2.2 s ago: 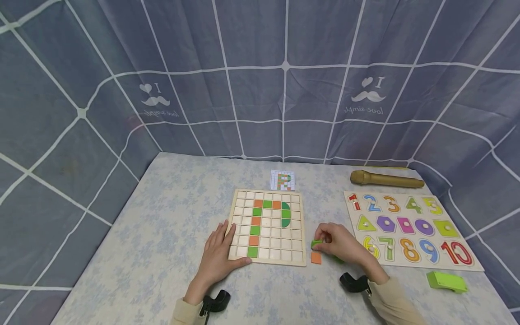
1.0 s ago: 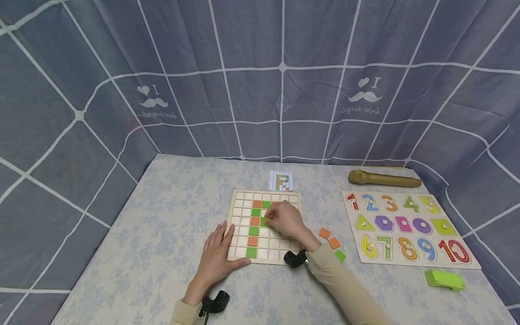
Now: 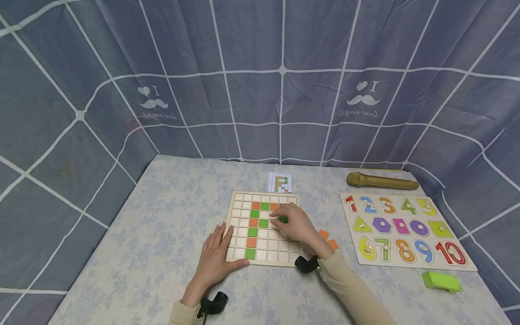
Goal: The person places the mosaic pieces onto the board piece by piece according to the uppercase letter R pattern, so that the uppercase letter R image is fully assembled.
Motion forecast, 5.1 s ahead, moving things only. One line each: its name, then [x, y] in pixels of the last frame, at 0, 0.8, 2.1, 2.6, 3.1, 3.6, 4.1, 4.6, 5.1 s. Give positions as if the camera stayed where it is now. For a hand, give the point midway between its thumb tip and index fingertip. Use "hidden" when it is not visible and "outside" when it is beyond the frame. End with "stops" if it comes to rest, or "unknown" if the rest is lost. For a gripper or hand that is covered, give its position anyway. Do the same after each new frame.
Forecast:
orange square tile: [323, 235] [323, 235] [323, 234] [323, 234] [321, 232] [291, 223] [274, 223] stops
right hand: [268, 220] [306, 216] [317, 232] [318, 234] [314, 235] [287, 228] [269, 224] stops

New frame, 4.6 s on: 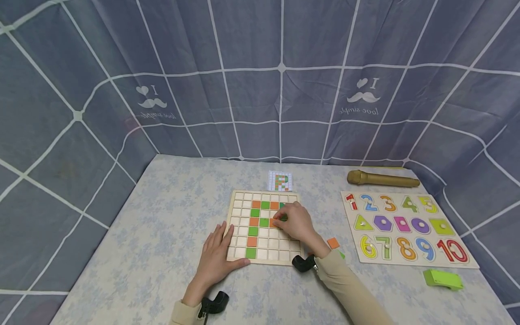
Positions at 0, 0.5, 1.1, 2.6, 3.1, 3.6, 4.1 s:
orange square tile: [313, 258] [313, 258] [313, 258] [313, 258] [314, 258] [316, 257] [297, 242]
right hand: [270, 222] [271, 223] [271, 224] [308, 248] [309, 257] [313, 260] [296, 246]

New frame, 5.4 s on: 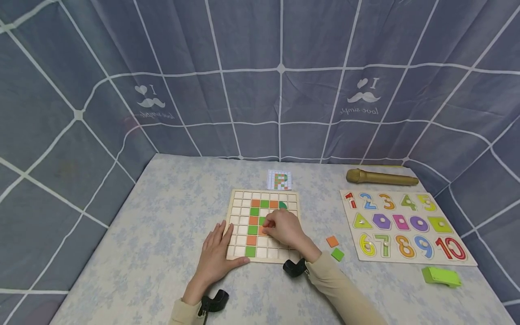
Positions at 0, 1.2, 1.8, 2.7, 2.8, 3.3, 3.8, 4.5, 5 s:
green square tile: [337, 255] [337, 255] [337, 255] [337, 255] [337, 255] [337, 255] [338, 253] [334, 253] [289, 242]
right hand: [260, 230] [263, 233] [293, 227] [326, 242] [327, 244] [330, 250] [334, 256] [329, 256] [289, 246]

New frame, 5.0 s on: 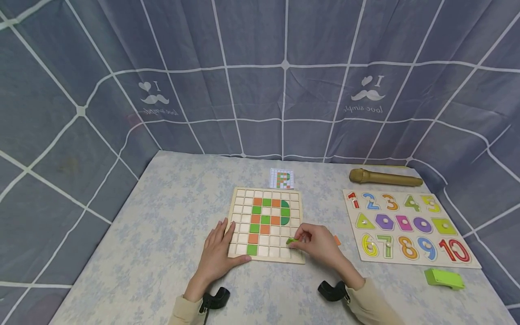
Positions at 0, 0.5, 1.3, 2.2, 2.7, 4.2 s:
green square tile: [291, 241] [274, 239] stops
right hand: [291, 245] [272, 240] [273, 242] [292, 233] [320, 231] [327, 242]

